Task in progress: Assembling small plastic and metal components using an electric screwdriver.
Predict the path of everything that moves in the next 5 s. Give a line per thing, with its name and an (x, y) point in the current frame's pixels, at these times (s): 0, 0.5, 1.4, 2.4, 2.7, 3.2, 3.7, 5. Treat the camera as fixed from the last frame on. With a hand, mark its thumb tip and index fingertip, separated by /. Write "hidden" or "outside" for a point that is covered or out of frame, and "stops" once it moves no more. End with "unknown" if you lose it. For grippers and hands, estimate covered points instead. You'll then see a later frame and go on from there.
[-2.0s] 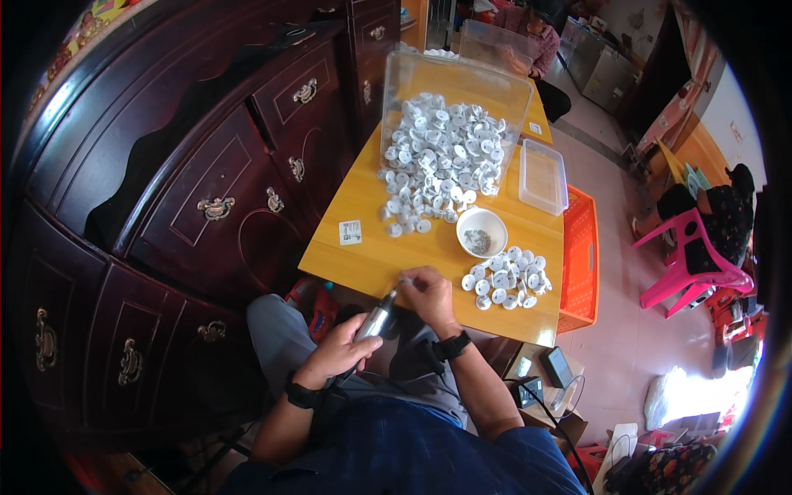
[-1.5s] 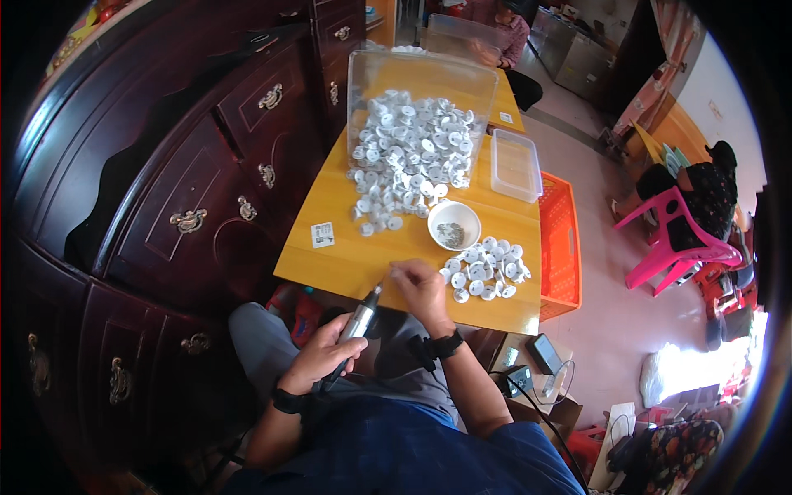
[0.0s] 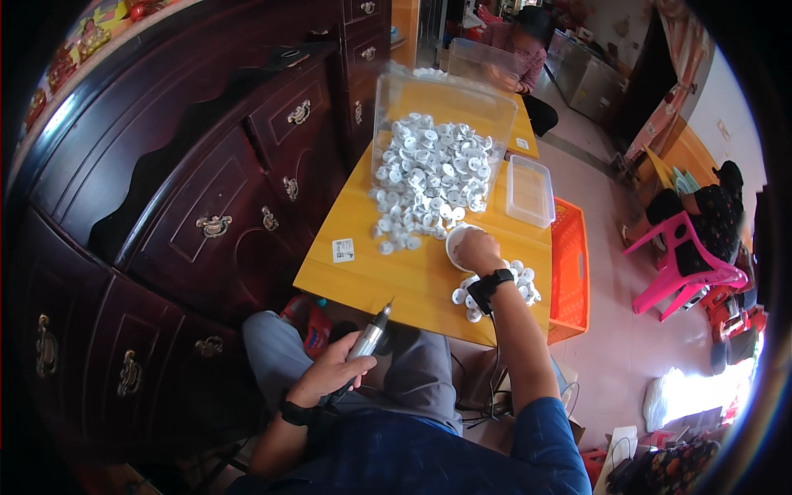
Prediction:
silver electric screwdriver: (366, 342) (367, 341) (360, 340) (357, 340) (357, 338) (345, 335) (351, 335) (364, 334)
round white plastic part: (386, 247) (386, 247) (386, 247) (386, 247) (386, 247) (386, 248) (398, 266) (393, 285)
left hand: (374, 361)/(376, 339) (375, 360)/(377, 339) (368, 361)/(369, 336) (354, 357)/(365, 345) (362, 356)/(368, 335) (356, 353)/(355, 328) (361, 355)/(361, 330) (375, 355)/(370, 329)
right hand: (460, 244)/(468, 244) (450, 247)/(448, 242) (390, 285)/(388, 281) (391, 288)/(388, 283) (386, 285)/(381, 274) (384, 257)/(385, 244) (398, 264)/(398, 257) (389, 285)/(389, 276)

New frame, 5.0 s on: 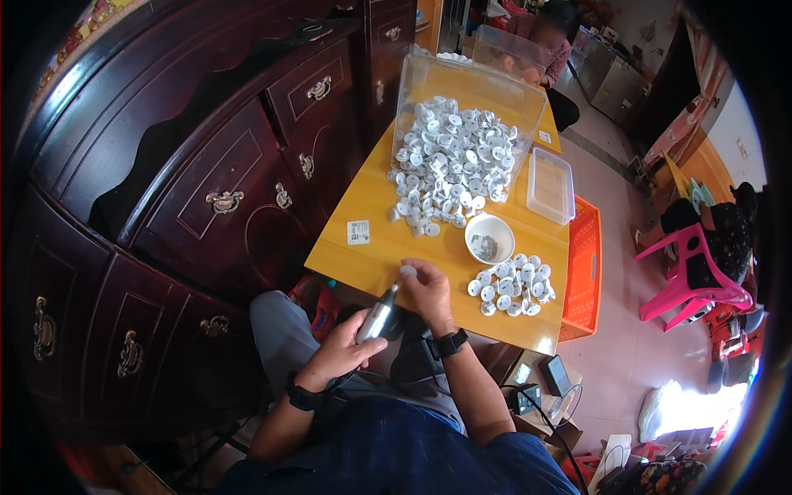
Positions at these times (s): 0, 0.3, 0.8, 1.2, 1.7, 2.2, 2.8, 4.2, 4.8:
round white plastic part: (407, 271) (407, 272) (406, 272) (405, 275) (406, 275) (508, 276) hidden hidden hidden
right hand: (403, 272)/(404, 262) (403, 272)/(403, 264) (403, 274)/(403, 265) (401, 276)/(401, 269) (401, 277)/(401, 270) (495, 268)/(494, 263) (501, 242)/(501, 237) (411, 257)/(411, 258) (401, 267)/(400, 266)

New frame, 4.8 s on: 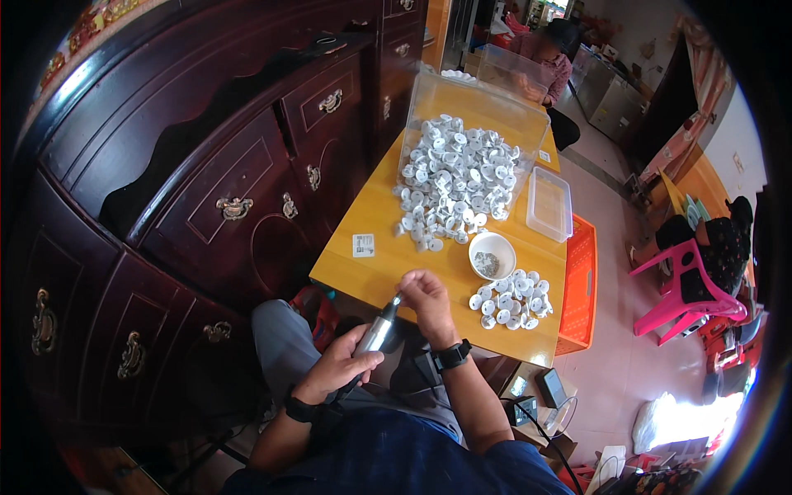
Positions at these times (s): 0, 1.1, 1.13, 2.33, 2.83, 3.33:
right hand: (405, 280)/(404, 279) (403, 283)/(403, 283) (403, 284)/(402, 284) (401, 285)/(397, 280) (419, 254)/(428, 240) (423, 255)/(427, 247)

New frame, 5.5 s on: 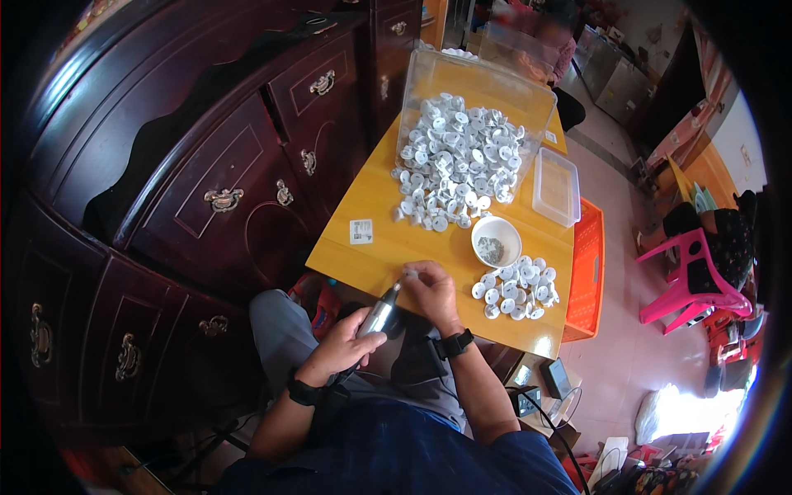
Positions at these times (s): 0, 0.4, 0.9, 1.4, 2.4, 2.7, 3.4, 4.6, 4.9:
silver electric screwdriver: (376, 318) (384, 321) (384, 325) (380, 328) (379, 322) (379, 322) (372, 325) (365, 322) (358, 318)
round white plastic part: (410, 273) (419, 277) (529, 279) hidden hidden hidden hidden hidden hidden
right hand: (406, 277)/(407, 270) (416, 277)/(418, 269) (523, 277)/(525, 268) (481, 244)/(485, 239) (482, 230)/(487, 231) (489, 224)/(494, 222) (413, 260)/(411, 259) (396, 254)/(391, 252) (404, 224)/(404, 222)

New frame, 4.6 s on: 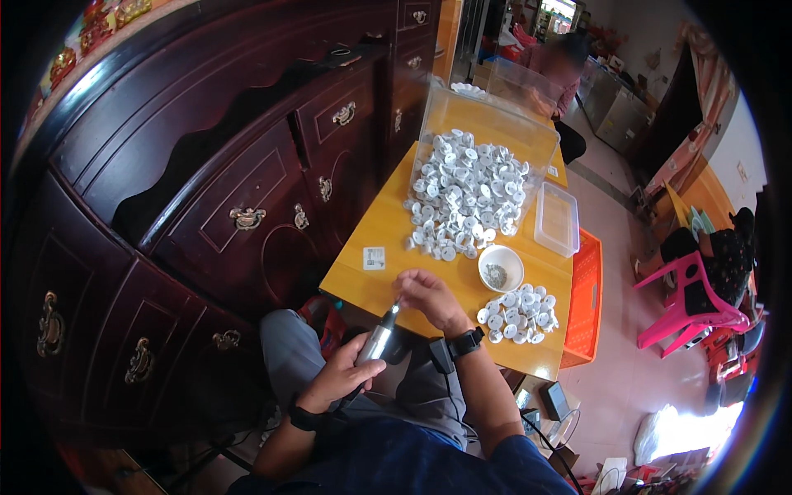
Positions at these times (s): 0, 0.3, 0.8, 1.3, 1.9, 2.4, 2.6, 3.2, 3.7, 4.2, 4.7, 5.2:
round white plastic part: (410, 244) (410, 244) (410, 240) (427, 274) (423, 289) (419, 293) (419, 294) (418, 295) (419, 296) (435, 286) (503, 262) (443, 284)
left hand: (383, 364)/(384, 339) (379, 361)/(378, 335) (372, 359)/(373, 336) (386, 363)/(385, 340) (397, 361)/(393, 339) (398, 359)/(394, 336) (397, 359)/(394, 337) (396, 358)/(393, 336) (394, 356)/(393, 338) (394, 353)/(392, 335) (380, 361)/(381, 337) (371, 363)/(371, 341)
right hand: (407, 280)/(402, 279) (414, 252)/(414, 250) (406, 247)/(411, 238) (425, 274)/(426, 272) (420, 289)/(420, 287) (417, 294)/(420, 292) (417, 294)/(420, 291) (418, 297)/(419, 292) (417, 298)/(416, 294) (431, 288)/(432, 284) (496, 258)/(497, 254) (443, 284)/(447, 278)

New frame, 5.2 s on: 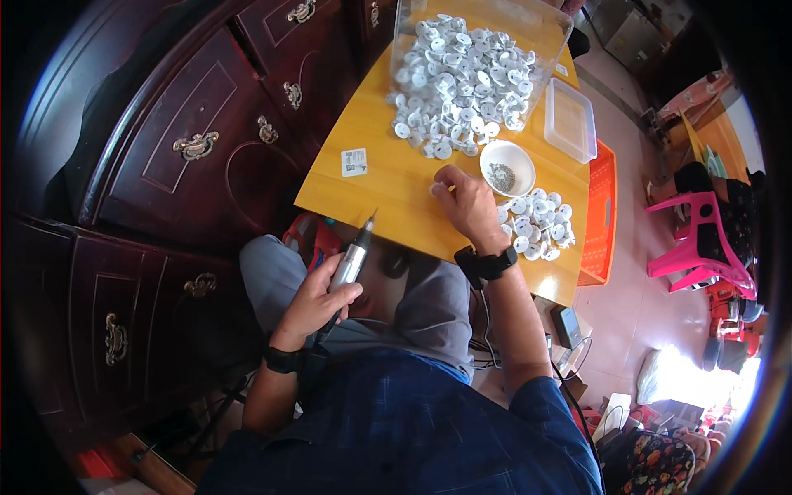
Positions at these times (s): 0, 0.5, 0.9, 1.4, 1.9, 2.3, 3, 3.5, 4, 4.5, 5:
silver electric screwdriver: (349, 266) (360, 280) hidden hidden hidden (369, 280) (332, 317) (356, 318) (356, 319) (348, 321) (359, 315)
round white plastic part: (438, 187) (426, 193) (411, 184) (419, 186) (426, 187) stops
left hand: (359, 288)/(358, 260) (361, 301)/(353, 282) (370, 303)/(371, 295) (370, 300)/(372, 291) (376, 300)/(378, 289) (373, 295)/(370, 286) (338, 352)/(338, 303) (360, 352)/(361, 300) (358, 355)/(361, 306) (347, 357)/(351, 304) (361, 349)/(360, 294)
right hand: (439, 187)/(443, 180) (428, 195)/(434, 191) (426, 195)/(426, 189) (432, 199)/(432, 191) (436, 201)/(436, 192) (434, 196)/(435, 190) (439, 234)/(433, 231) (423, 253)/(398, 255) (413, 258)/(406, 259) (406, 272)/(406, 263) (408, 260)/(404, 250)

